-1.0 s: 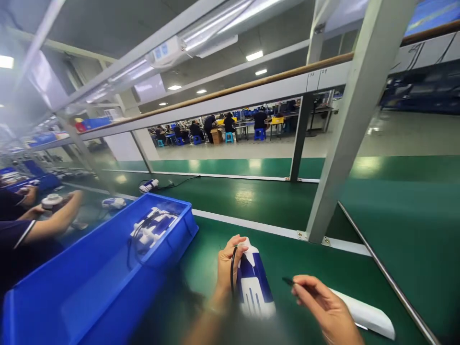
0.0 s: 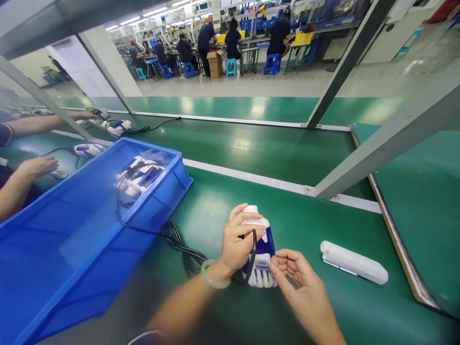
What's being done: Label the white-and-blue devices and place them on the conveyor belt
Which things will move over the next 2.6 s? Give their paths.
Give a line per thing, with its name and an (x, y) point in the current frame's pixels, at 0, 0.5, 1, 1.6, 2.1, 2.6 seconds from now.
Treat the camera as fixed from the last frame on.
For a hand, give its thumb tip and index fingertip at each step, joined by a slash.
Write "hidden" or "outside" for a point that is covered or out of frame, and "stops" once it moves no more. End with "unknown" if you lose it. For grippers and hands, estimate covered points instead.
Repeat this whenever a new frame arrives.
left hand: (264, 228)/(269, 231) (266, 231)/(271, 233) (266, 231)/(271, 234) (267, 232)/(271, 234) (268, 234)/(271, 235) (274, 240)/(276, 241)
right hand: (272, 262)/(275, 256) (272, 263)/(274, 259) (272, 263)/(275, 261) (273, 262)/(276, 261) (273, 263)/(275, 260) (258, 261)/(275, 229)

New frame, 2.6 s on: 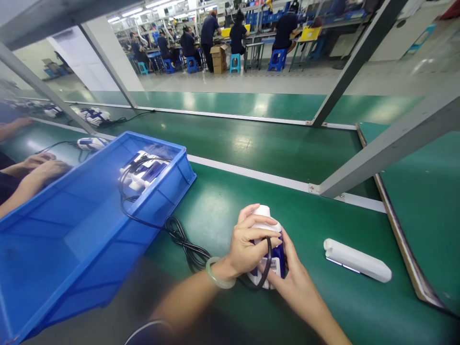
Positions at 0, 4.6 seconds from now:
white-and-blue corded device: (267, 248) (213, 135)
folded white label backing sheet: (357, 261) (327, 252)
left hand: (280, 238)/(283, 239) (202, 236)/(205, 234)
right hand: (262, 257)/(279, 227) (325, 250)/(322, 237)

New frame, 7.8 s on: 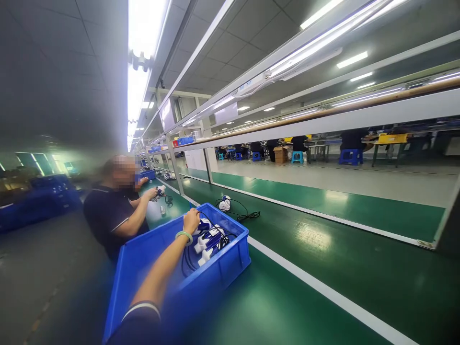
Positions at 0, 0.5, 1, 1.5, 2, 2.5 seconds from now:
white-and-blue corded device: (203, 228) (222, 195) (269, 244) (272, 256) (290, 251) (296, 255)
left hand: (199, 213)/(199, 214) (208, 173)/(211, 173) (256, 198)/(260, 197) (221, 234)/(226, 208) (216, 258)/(224, 244) (223, 242)/(229, 238)

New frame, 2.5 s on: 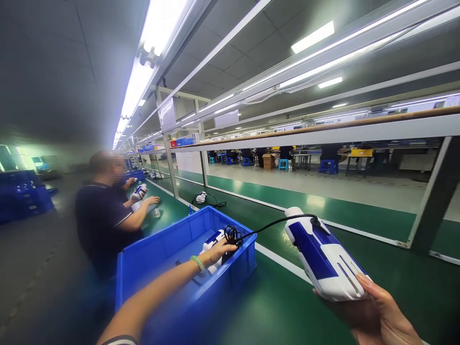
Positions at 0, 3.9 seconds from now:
left hand: (235, 246)/(239, 242) (255, 125)/(247, 123)

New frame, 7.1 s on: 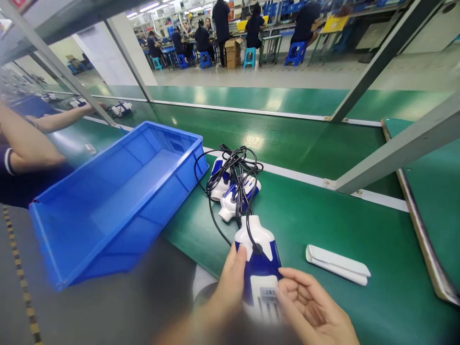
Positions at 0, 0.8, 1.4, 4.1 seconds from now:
white-and-blue corded device: (259, 266) (260, 271) (260, 271) (385, 213)
left hand: (242, 246)/(249, 239) (244, 246)/(248, 234) (244, 247)/(247, 232) (283, 73)/(281, 81)
right hand: (278, 289)/(277, 273) (279, 287)/(280, 273) (276, 287)/(277, 270) outside/(393, 186)

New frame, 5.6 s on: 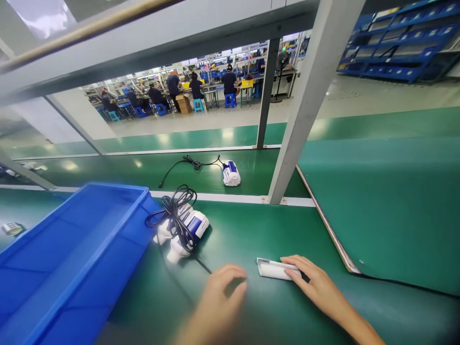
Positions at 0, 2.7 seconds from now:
white-and-blue corded device: (190, 235) (206, 305)
folded white label backing sheet: (282, 270) (294, 268)
left hand: (245, 284)/(250, 282) (195, 306)/(197, 310)
right hand: (286, 268)/(279, 261) (247, 274)/(259, 235)

